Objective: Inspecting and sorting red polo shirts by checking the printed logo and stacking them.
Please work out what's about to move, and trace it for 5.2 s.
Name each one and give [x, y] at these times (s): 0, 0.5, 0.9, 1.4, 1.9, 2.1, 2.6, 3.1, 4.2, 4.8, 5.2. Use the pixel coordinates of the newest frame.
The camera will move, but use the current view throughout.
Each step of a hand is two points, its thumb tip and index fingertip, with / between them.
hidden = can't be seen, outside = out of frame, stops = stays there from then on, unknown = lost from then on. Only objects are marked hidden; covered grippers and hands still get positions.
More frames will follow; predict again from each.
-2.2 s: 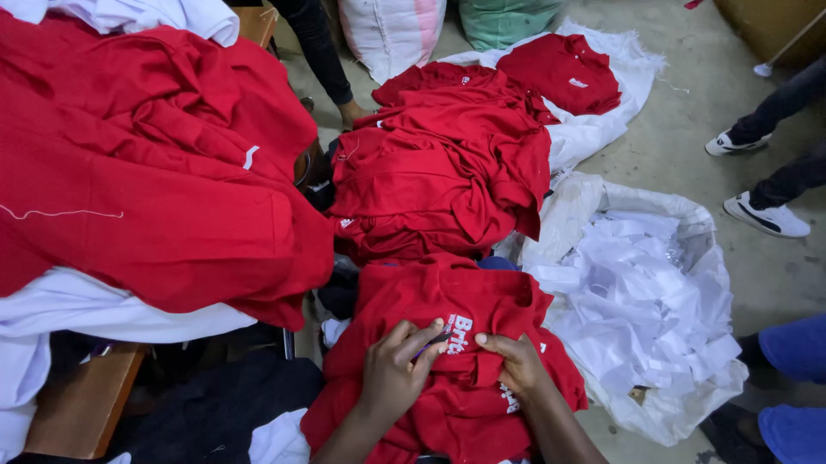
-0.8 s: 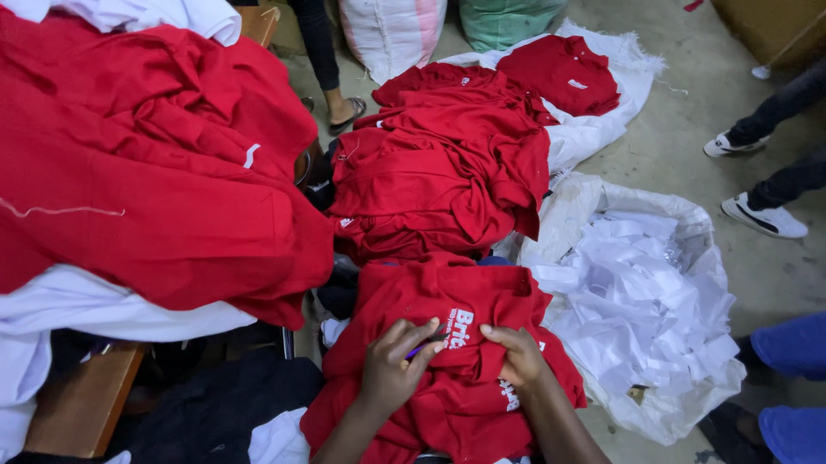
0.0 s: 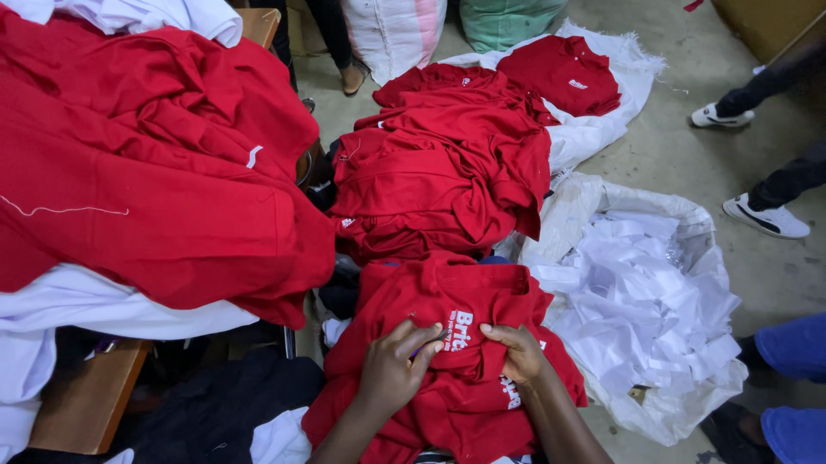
red polo shirt with white logo: [441, 325] [442, 322] [485, 329] [441, 296] [434, 306] [432, 324] [445, 323] stops
purple thread snips: [423, 348] [399, 326] [393, 371] [436, 369] [478, 366] [495, 365] [410, 357] [447, 366] [443, 357] stops
left hand: [440, 344]/[441, 325] [432, 342]/[411, 318] [408, 367]/[429, 351] [435, 357]/[432, 319] [507, 371]/[509, 379] [518, 358]/[509, 382] [427, 344]/[439, 335] [466, 368]/[455, 323] [459, 361]/[458, 328] stops
right hand: [482, 327]/[465, 313] [470, 354]/[463, 322] [541, 347]/[530, 281] [495, 263]/[475, 255] [503, 274]/[492, 281] [513, 297]/[475, 315] [489, 343]/[481, 327] [484, 342]/[478, 325] stops

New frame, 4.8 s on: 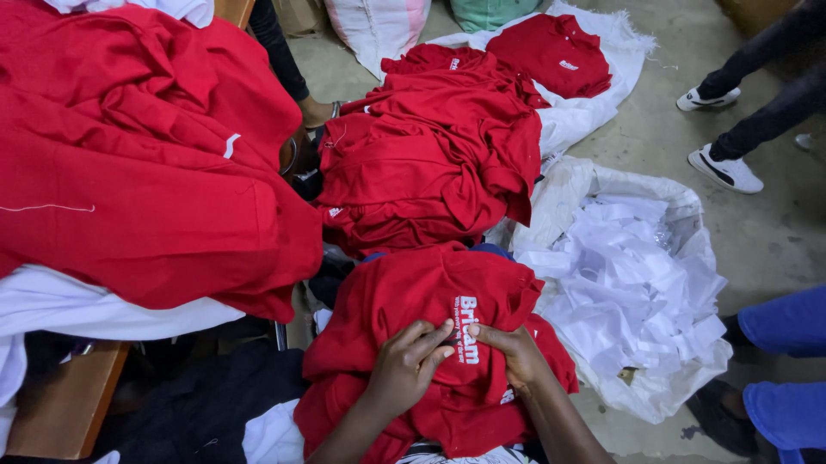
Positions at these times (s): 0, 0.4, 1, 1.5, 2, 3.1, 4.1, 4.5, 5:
purple thread snips: [436, 345] [435, 345] [448, 352] [449, 353] [448, 353] [444, 350] [443, 349] [442, 349] [449, 366]
left hand: [450, 352]/[451, 321] [446, 347]/[448, 321] [451, 363]/[447, 335] [452, 363]/[451, 336] [452, 362]/[453, 335] [450, 360]/[449, 332] [449, 357]/[450, 333] [448, 353]/[448, 330] [454, 374]/[453, 347]

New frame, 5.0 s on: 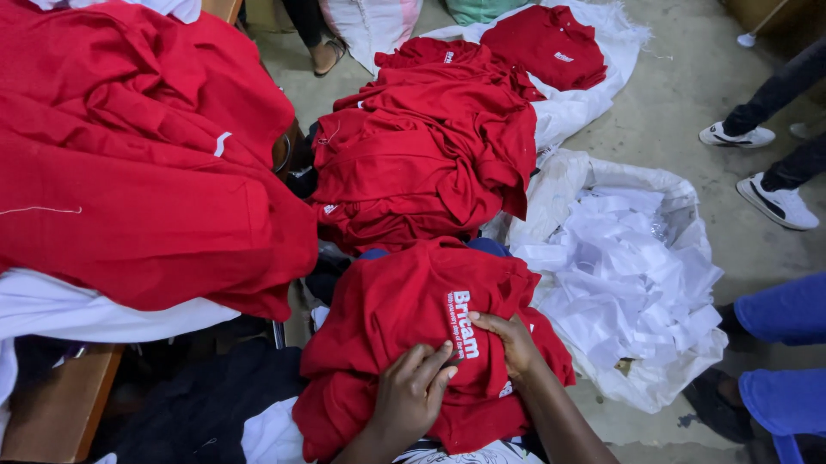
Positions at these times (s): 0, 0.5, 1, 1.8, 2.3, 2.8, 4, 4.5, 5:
red polo shirt with white logo: [430, 312] [431, 311] [431, 311] [434, 309] [432, 319] [491, 374] [415, 179] stops
red polo shirt with white logo: [467, 421] [467, 421] [467, 421] [467, 421] [467, 421] [467, 421] [467, 421] [454, 341] [427, 359]
purple thread snips: [447, 362] [447, 360] [447, 358] [448, 353] [425, 409] [388, 347] hidden hidden hidden
left hand: [452, 370]/[450, 344] [452, 369]/[452, 342] [450, 367]/[453, 342] [451, 361]/[449, 337] [461, 446]/[471, 417] [410, 338]/[423, 333] [388, 180]/[391, 178] [212, 357]/[202, 352] [463, 401]/[461, 366]
right hand: [472, 317]/[465, 312] [473, 316]/[465, 317] [473, 316]/[466, 311] [476, 317]/[462, 319] [483, 312]/[466, 315] [579, 418]/[564, 388] [515, 267]/[484, 269] [487, 262]/[499, 274] unknown

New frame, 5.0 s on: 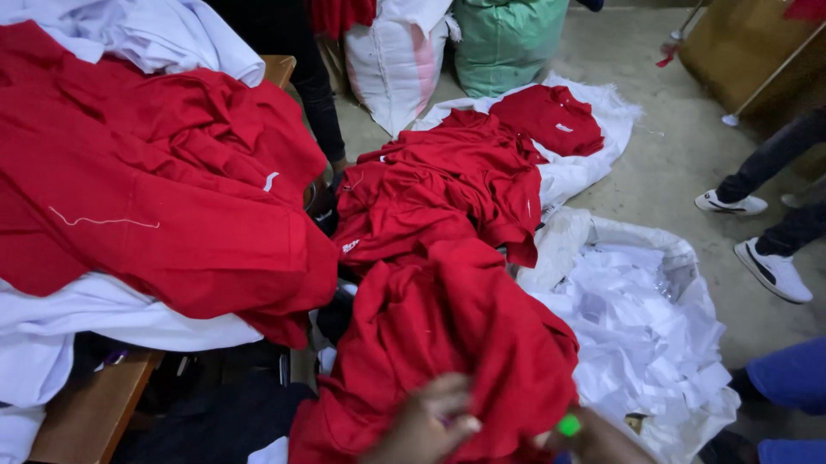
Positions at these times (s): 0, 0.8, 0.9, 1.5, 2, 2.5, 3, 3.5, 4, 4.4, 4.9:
red polo shirt with white logo: [452, 348] [463, 359] [461, 354] [470, 363] [475, 362] [462, 355] [455, 344] [448, 338] stops
purple thread snips: hidden [434, 366] [428, 366] [398, 367] [439, 313] [446, 378] [447, 363] stops
green lighter: hidden [528, 349] [526, 347] [533, 357] [500, 374] [506, 357] [500, 357] [498, 359] stops
left hand: [473, 424]/[473, 390] [466, 368]/[447, 330] [478, 399]/[472, 361] [439, 379]/[434, 352] [460, 299]/[455, 301] [457, 385]/[437, 344] [452, 374]/[443, 343] stops

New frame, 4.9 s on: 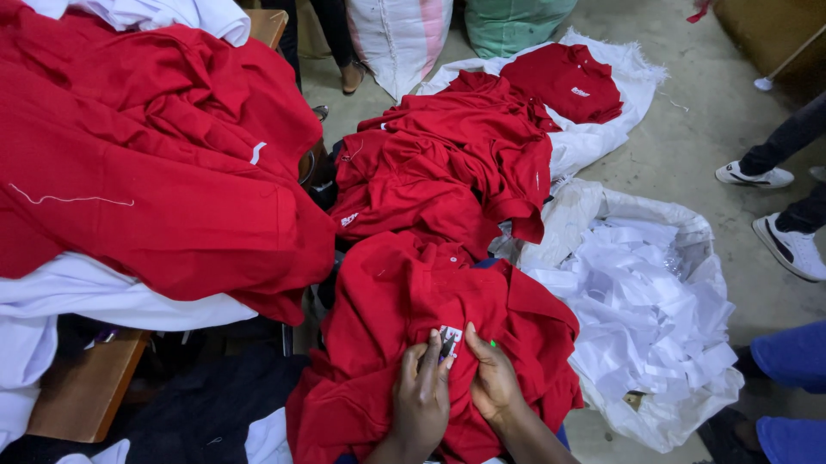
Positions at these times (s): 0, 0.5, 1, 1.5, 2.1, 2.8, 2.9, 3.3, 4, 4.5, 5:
green lighter: [492, 344] [495, 346] [497, 345] [499, 350] [519, 333] stops
left hand: [450, 361]/[436, 332] [441, 359]/[435, 332] [439, 358]/[434, 332] [441, 345]/[437, 318] [455, 348]/[455, 321] [458, 350]/[456, 324] stops
right hand: [468, 326]/[447, 330] [466, 329]/[450, 328] [470, 329]/[457, 321] [456, 354]/[452, 330] [476, 342]/[475, 320] stops

